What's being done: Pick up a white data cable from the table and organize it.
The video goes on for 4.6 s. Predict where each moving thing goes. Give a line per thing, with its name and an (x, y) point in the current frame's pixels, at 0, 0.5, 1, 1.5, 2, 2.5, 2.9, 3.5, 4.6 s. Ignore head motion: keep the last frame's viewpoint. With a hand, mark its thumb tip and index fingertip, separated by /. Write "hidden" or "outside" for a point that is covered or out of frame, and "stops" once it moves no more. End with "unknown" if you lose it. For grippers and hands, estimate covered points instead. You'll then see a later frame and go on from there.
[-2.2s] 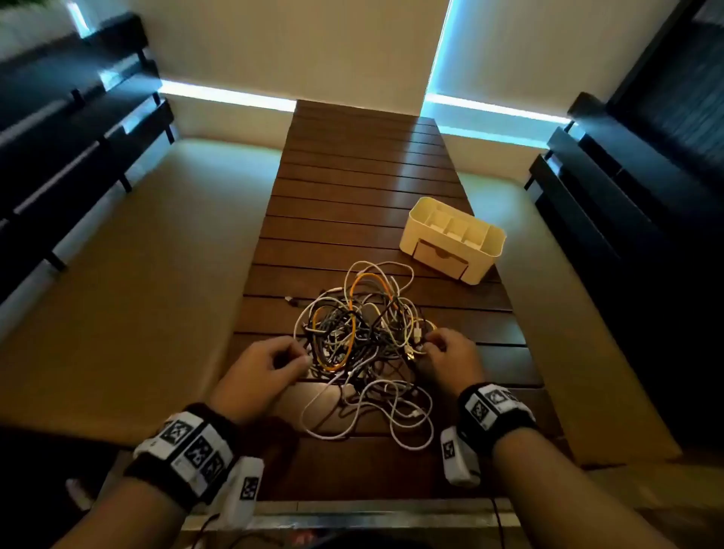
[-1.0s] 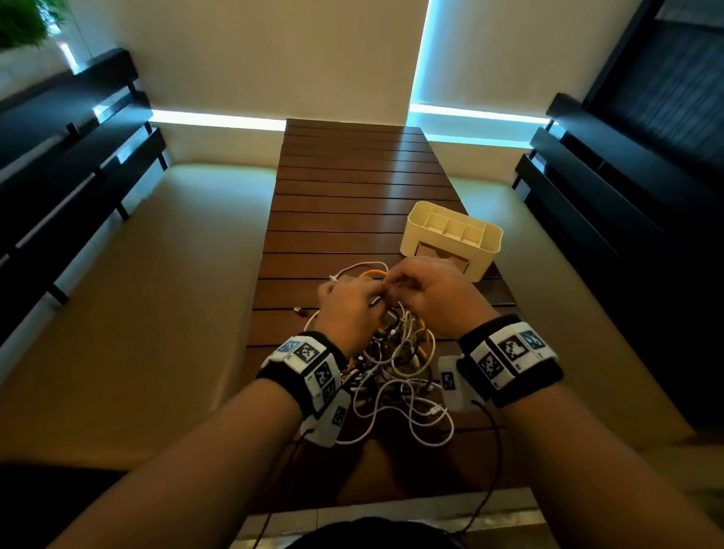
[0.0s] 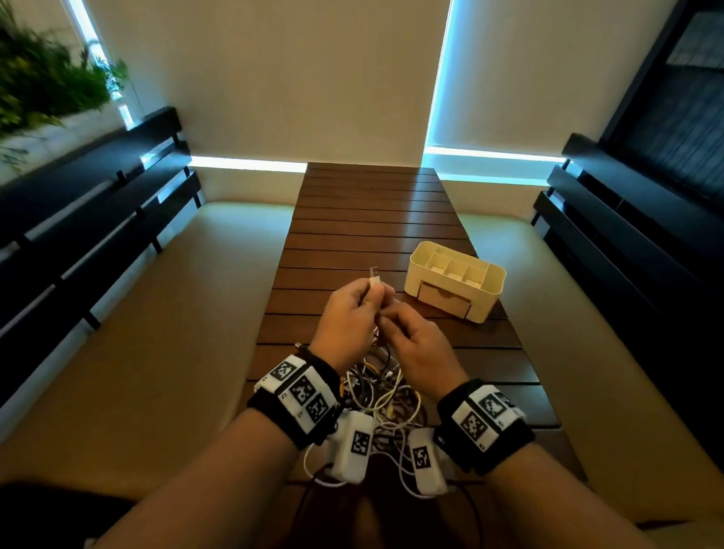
white USB cable: (376, 311) (377, 306) (370, 295) (372, 315) (365, 295) (366, 294) (398, 317) (381, 321) (385, 302)
left hand: (377, 284)/(394, 295) (368, 288)/(379, 303) (343, 274)/(352, 294) (369, 291)/(371, 319) (325, 242)/(341, 262) (324, 257)/(324, 247) (416, 279)/(422, 262) (365, 249)/(378, 279) (355, 235)/(361, 273)
right hand: (383, 319)/(373, 323) (382, 296)/(379, 302) (396, 306)/(392, 318) (377, 303)/(374, 312) (420, 333)/(420, 347) (403, 310)/(405, 329) (399, 320)/(406, 339) (398, 338)/(398, 348) (420, 352)/(407, 339)

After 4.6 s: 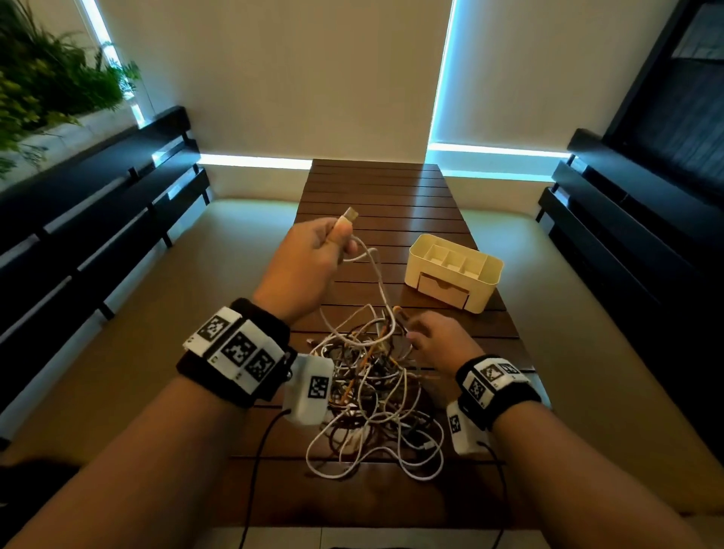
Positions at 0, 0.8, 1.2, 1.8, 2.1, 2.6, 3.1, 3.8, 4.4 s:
white USB cable: (381, 289) (348, 265) (345, 303) (375, 294) (354, 259) (356, 282) (367, 301) (375, 289) (368, 302)
left hand: (348, 219)/(354, 254) (324, 253)/(323, 281) (347, 262)/(353, 256) (369, 218)/(362, 255) (327, 245)/(324, 276) (367, 279)/(361, 304) (354, 235)/(359, 274) (371, 287)/(368, 298) (364, 280)/(364, 301)
right hand: (415, 337)/(403, 324) (383, 297)/(382, 307) (361, 305)/(358, 309) (377, 333)/(378, 336) (391, 304)/(386, 309) (375, 280)/(366, 279) (371, 299)/(369, 306) (369, 309)/(364, 311) (375, 325)/(382, 327)

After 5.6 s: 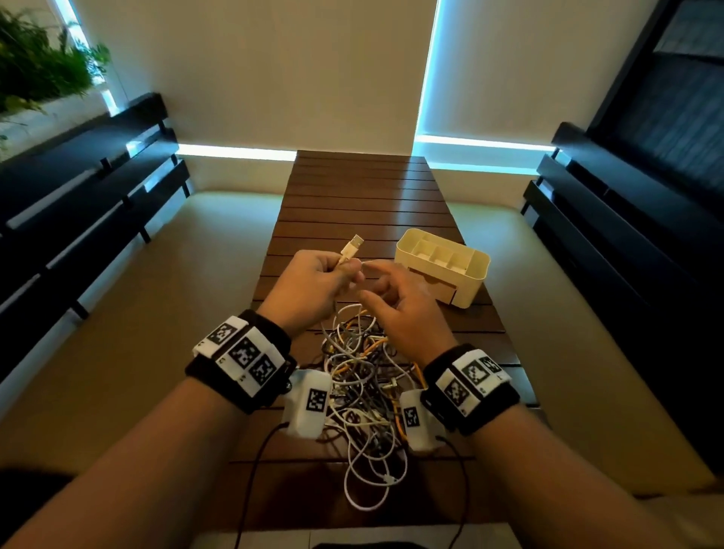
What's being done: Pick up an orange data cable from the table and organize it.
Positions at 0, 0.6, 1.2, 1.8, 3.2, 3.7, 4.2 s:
white USB cable: (348, 297) (399, 346) (407, 372) (371, 374) (374, 387) (363, 408) (353, 378)
left hand: (355, 259)/(361, 282) (395, 285)/(400, 297) (379, 278)/(393, 280) (320, 269)/(330, 261) (320, 281)/(330, 276) (298, 274)/(306, 270) (341, 311)/(351, 314)
right hand: (362, 290)/(362, 266) (431, 359)/(430, 365) (417, 397)/(420, 368) (362, 381)/(386, 437) (373, 435)/(371, 430) (436, 524)/(436, 516) (358, 404)/(361, 371)

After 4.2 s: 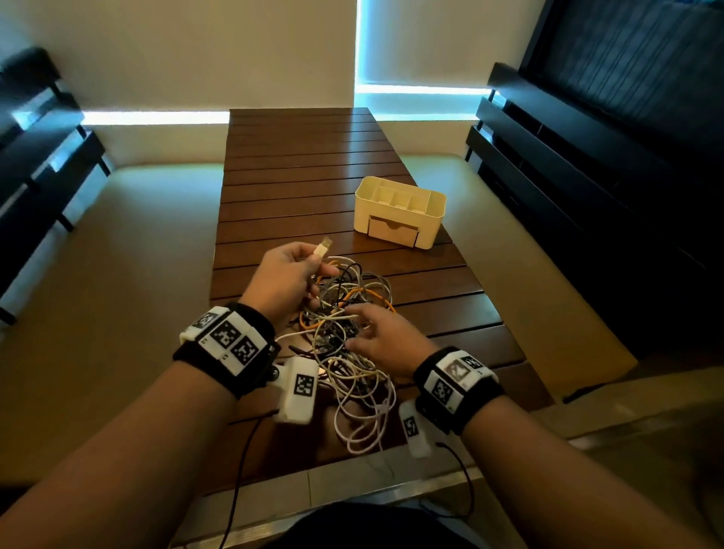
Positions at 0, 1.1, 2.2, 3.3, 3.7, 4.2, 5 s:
white USB cable: (337, 318) (281, 346) (293, 349) (289, 337) (310, 336) (307, 348) (310, 351)
tangled pile of cables: (345, 334) (345, 334) (316, 309) (317, 305) (320, 304) stops
left hand: (315, 254)/(326, 256) (230, 276)/(247, 279) (242, 271)/(258, 273) (232, 263)/(249, 267) (238, 263)/(253, 267) (240, 266)/(255, 270) (244, 266)/(259, 271)
right hand: (345, 342)/(343, 313) (321, 316)/(319, 314) (332, 269)/(334, 261) (330, 308)/(329, 304) (348, 272)/(344, 274) (334, 311)/(326, 312) (354, 316)/(358, 323)

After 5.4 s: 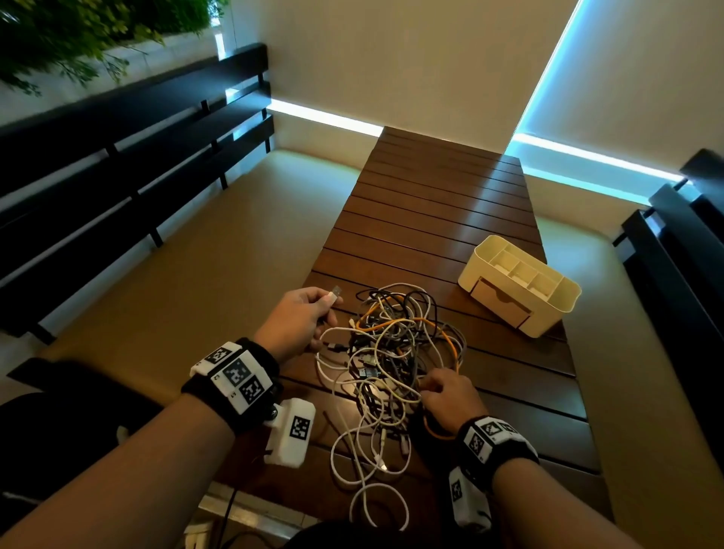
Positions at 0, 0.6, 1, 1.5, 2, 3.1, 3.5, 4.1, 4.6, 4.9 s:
white USB cable: (362, 408) (362, 407) (358, 408) (356, 409) (358, 412) (366, 407) (378, 414) (364, 442) (364, 435) (364, 441)
orange data cable: (421, 328) (421, 328) (421, 328) (421, 328) (421, 328) (423, 348) (404, 358) (420, 342) (406, 369) (388, 381)
tangled pile of cables: (390, 353) (386, 353) (386, 361) (383, 356) (382, 354) (396, 399) stops
left hand: (331, 295)/(342, 305) (333, 298)/(346, 308) (344, 299)/(355, 310) (342, 299)/(353, 311) (335, 298)/(348, 309) (366, 292)/(377, 297) (381, 289)/(399, 292) (363, 226)/(375, 251) (379, 299)/(371, 320) (408, 332)/(400, 341)
right hand: (422, 391)/(420, 389) (426, 377)/(426, 377) (445, 370)/(442, 367) (426, 390)/(411, 385) (419, 391)/(414, 387) (433, 306)/(428, 321) (396, 346)/(399, 353) (426, 373)/(430, 388) (437, 332)/(427, 346) (405, 335)/(404, 350)

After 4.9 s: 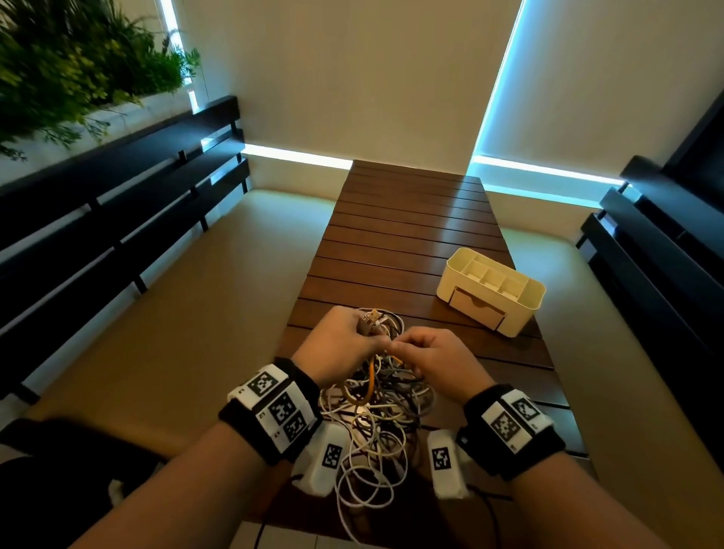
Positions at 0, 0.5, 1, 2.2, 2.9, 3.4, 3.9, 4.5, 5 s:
white USB cable: (362, 441) (362, 441) (363, 447) (356, 460) (363, 463) (362, 457) (368, 483) (351, 482) (347, 481)
orange data cable: (372, 368) (368, 340) (378, 339) (368, 317) (372, 324) (366, 320) (385, 316) (329, 309) (357, 360)
left hand: (391, 337)/(385, 346) (362, 310)/(359, 327) (382, 320)/(376, 334) (333, 331)/(318, 352) (372, 273)/(376, 293) (365, 295)/(370, 299) (382, 283)/(386, 306) (317, 331)/(303, 354) (380, 325)/(377, 332)
right hand: (389, 341)/(389, 355) (414, 336)/(408, 357) (383, 346)/(391, 355) (423, 303)/(417, 318) (395, 323)/(387, 352) (387, 311)/(384, 316) (414, 348)/(413, 351) (409, 321)/(403, 324) (382, 329)/(378, 325)

